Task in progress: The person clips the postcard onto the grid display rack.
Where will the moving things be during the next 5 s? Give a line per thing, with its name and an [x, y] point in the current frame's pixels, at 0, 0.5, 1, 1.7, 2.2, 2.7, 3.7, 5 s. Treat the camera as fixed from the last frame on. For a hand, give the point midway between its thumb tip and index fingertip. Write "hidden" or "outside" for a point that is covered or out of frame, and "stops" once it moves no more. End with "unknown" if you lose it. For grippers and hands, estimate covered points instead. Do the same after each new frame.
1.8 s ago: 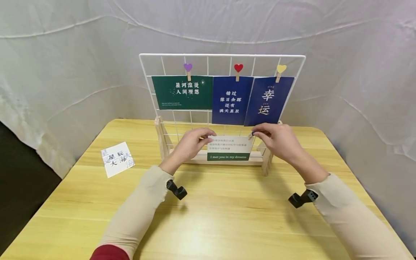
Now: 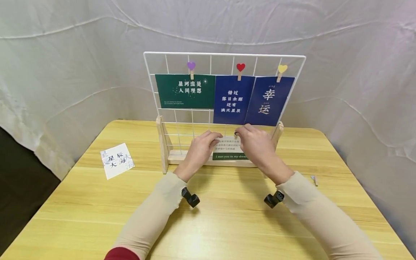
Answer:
left hand: [222, 139] [222, 138] [221, 138] [220, 138] [220, 138] [218, 139] [207, 149] [162, 157]
right hand: [239, 133] [240, 133] [238, 133] [249, 137] [261, 141] [268, 143] [285, 149] [306, 158]

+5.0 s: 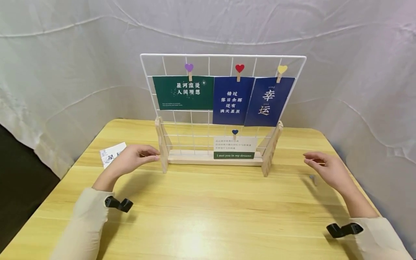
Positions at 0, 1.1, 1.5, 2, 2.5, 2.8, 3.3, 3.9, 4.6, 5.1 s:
white postcard with large Chinese characters: [112, 155] [112, 155] [118, 160] [117, 160] [117, 159] [118, 159] [118, 162] [118, 168] [120, 165] [125, 163]
left hand: [161, 158] [129, 151] [121, 154] [118, 158] [112, 156] [111, 155] [111, 156] [111, 158] [113, 152] [118, 148]
right hand: [306, 158] [314, 169] [313, 172] [311, 175] [312, 176] [311, 175] [311, 174] [310, 177] [313, 173] [315, 173]

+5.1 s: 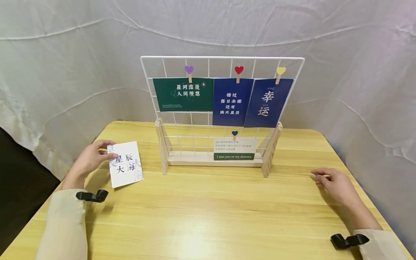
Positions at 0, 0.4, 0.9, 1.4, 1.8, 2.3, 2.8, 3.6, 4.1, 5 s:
white postcard with large Chinese characters: [125, 164] [127, 163] [130, 162] [139, 163] [141, 163] [139, 161] [148, 161] [166, 153] [171, 151] [183, 147]
light blue heart clothespin: [315, 177] [313, 179] [314, 175] [312, 175] [313, 174] [301, 176] [295, 171] [275, 160] [261, 153] [234, 142]
left hand: [119, 149] [121, 148] [125, 145] [134, 146] [136, 145] [134, 143] [145, 143] [162, 134] [168, 130] [175, 130]
right hand: [315, 173] [313, 178] [312, 174] [308, 175] [306, 173] [300, 174] [293, 169] [276, 158] [261, 151] [234, 140]

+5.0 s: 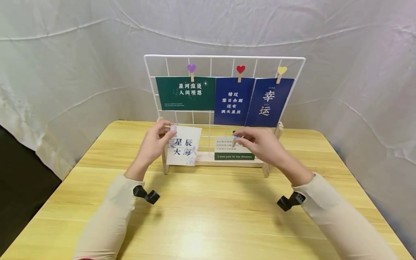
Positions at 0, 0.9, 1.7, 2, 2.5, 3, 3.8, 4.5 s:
white postcard with large Chinese characters: [184, 146] [190, 141] stops
light blue heart clothespin: [235, 141] [218, 126] [200, 120] [198, 121] stops
right hand: [235, 139] [218, 123] [201, 116] [198, 118] [196, 117] [195, 118] [203, 120] [222, 133]

